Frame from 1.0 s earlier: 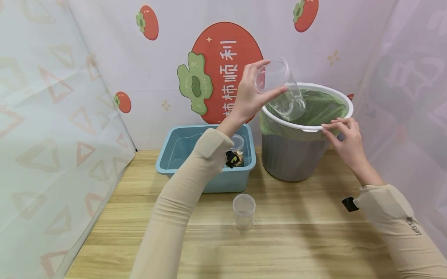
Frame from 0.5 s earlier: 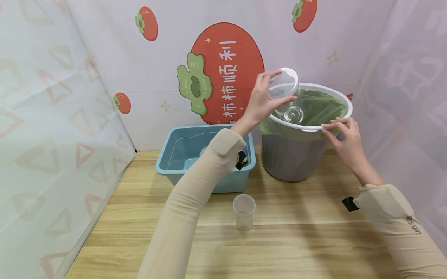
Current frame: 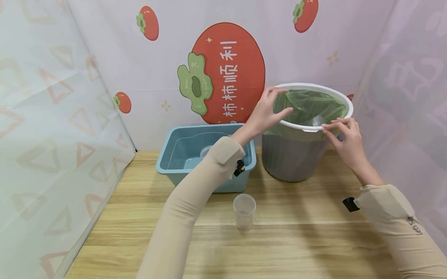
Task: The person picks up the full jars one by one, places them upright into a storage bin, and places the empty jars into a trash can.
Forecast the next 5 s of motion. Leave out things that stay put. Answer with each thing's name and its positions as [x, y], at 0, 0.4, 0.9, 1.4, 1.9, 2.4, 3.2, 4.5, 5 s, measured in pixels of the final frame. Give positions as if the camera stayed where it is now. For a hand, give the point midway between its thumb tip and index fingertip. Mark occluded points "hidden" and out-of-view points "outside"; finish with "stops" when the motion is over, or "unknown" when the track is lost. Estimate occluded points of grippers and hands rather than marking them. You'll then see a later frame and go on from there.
empty frosted plastic jar: [244, 212] [244, 212] [244, 212] [244, 212] [244, 212] [244, 212] [244, 211] [241, 196] [241, 173]
left hand: [291, 100] [280, 125] [272, 151] [259, 175] [252, 192] [250, 203] [250, 208] [244, 190] [241, 166]

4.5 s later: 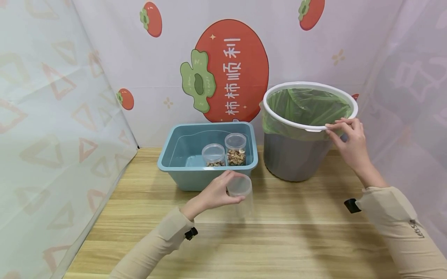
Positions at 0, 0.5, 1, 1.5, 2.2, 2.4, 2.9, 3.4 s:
empty frosted plastic jar: [242, 195] [242, 172] [247, 139] [264, 106] [290, 96] [292, 98] [323, 122] [323, 122]
left hand: [245, 189] [243, 165] [247, 130] [264, 96] [295, 89] [298, 92] [289, 105] [276, 126]

